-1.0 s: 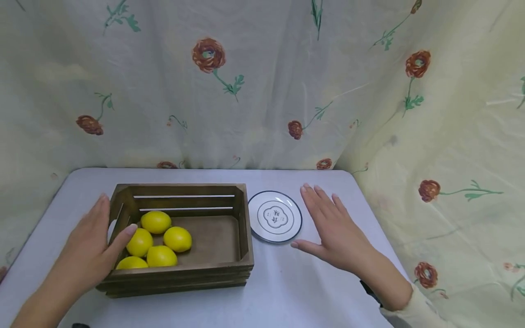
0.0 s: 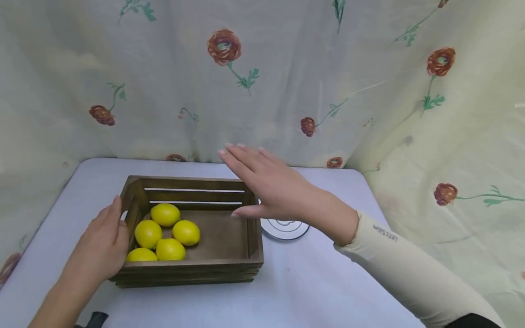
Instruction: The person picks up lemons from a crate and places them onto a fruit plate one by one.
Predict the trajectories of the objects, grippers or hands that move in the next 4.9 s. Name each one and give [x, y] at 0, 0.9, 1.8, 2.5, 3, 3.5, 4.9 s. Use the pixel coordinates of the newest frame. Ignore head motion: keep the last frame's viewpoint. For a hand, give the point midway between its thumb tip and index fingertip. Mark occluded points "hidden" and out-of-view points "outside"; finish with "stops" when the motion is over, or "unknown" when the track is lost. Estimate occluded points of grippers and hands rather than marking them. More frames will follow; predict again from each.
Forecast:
yellow lemon: [186, 232] [186, 232] hidden hidden [186, 235] [187, 225] [259, 210]
right hand: [236, 184] [191, 216] [190, 235] [202, 235] [202, 231] [197, 221] [261, 210]

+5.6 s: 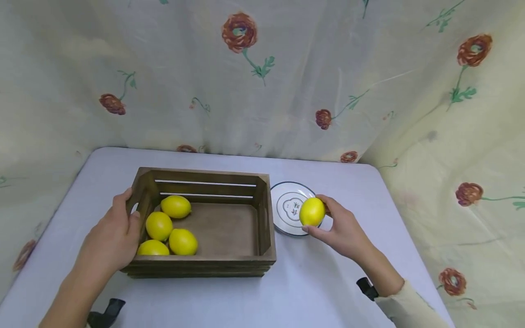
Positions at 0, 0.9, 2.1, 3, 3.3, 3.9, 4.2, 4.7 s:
yellow lemon: [312, 212] [305, 212] [303, 214] [287, 198] stops
right hand: [312, 210] [308, 214] [307, 213] [306, 212] [306, 209] [306, 189] [291, 186] [247, 182]

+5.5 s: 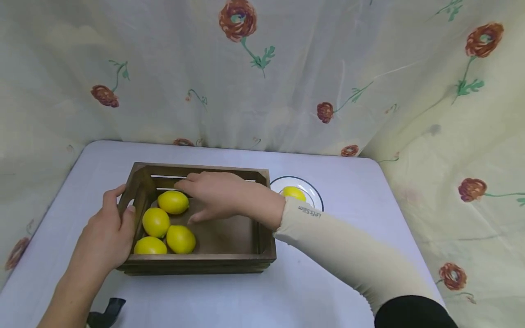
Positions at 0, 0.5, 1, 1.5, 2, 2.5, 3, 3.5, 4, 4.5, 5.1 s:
yellow lemon: [180, 239] [180, 239] [179, 243] [183, 243] [184, 246] [185, 239] [197, 220] [229, 199] [260, 197] [299, 196] [302, 205]
right hand: [193, 202] [194, 231] [197, 235] [200, 236] [203, 242] [200, 235] [208, 217] [232, 200] [263, 196] [299, 194] [302, 201]

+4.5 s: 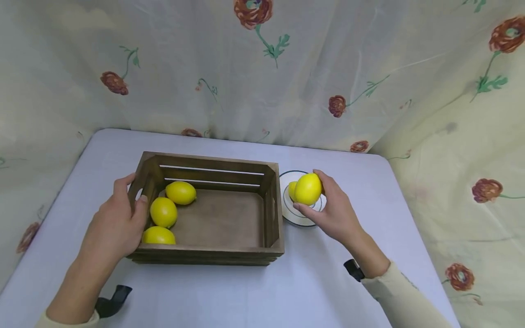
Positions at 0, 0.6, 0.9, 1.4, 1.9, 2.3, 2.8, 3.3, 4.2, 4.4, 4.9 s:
yellow lemon: [308, 190] [310, 200] [306, 198] [300, 206] [297, 208] [300, 207] [300, 202] [296, 202] [292, 198] stops
right hand: [307, 188] [310, 196] [307, 195] [302, 201] [299, 203] [302, 203] [303, 197] [303, 199] [295, 171] [280, 168] [220, 174]

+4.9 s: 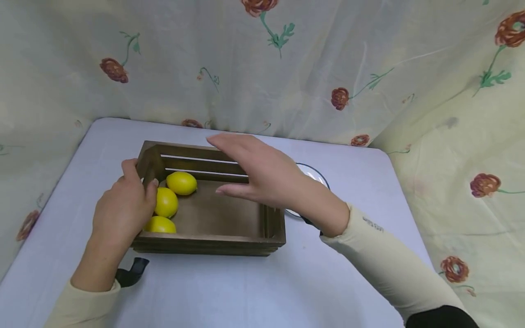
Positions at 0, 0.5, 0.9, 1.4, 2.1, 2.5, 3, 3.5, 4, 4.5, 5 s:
yellow lemon: [181, 183] [181, 183] [181, 183] [179, 182] [181, 188] [189, 199] [189, 201] [189, 203] [206, 202] [239, 190] [305, 177]
right hand: [223, 167] [208, 180] [204, 184] [196, 186] [192, 187] [200, 200] [201, 201] [200, 201] [214, 204] [240, 192] [301, 174]

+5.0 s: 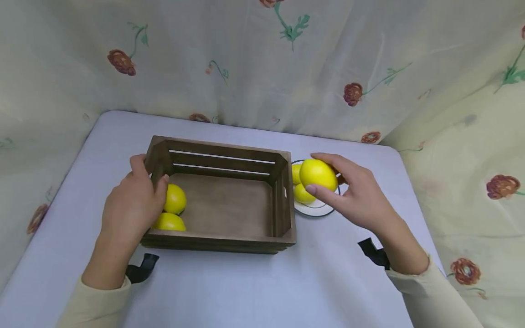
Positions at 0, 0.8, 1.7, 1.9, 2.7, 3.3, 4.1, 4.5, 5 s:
yellow lemon: [317, 177] [335, 196] [330, 203] [329, 202] [319, 197] [316, 197] [321, 194] [315, 194] hidden
right hand: [314, 173] [332, 190] [327, 196] [327, 195] [318, 191] [314, 191] [317, 187] [304, 183] [297, 181]

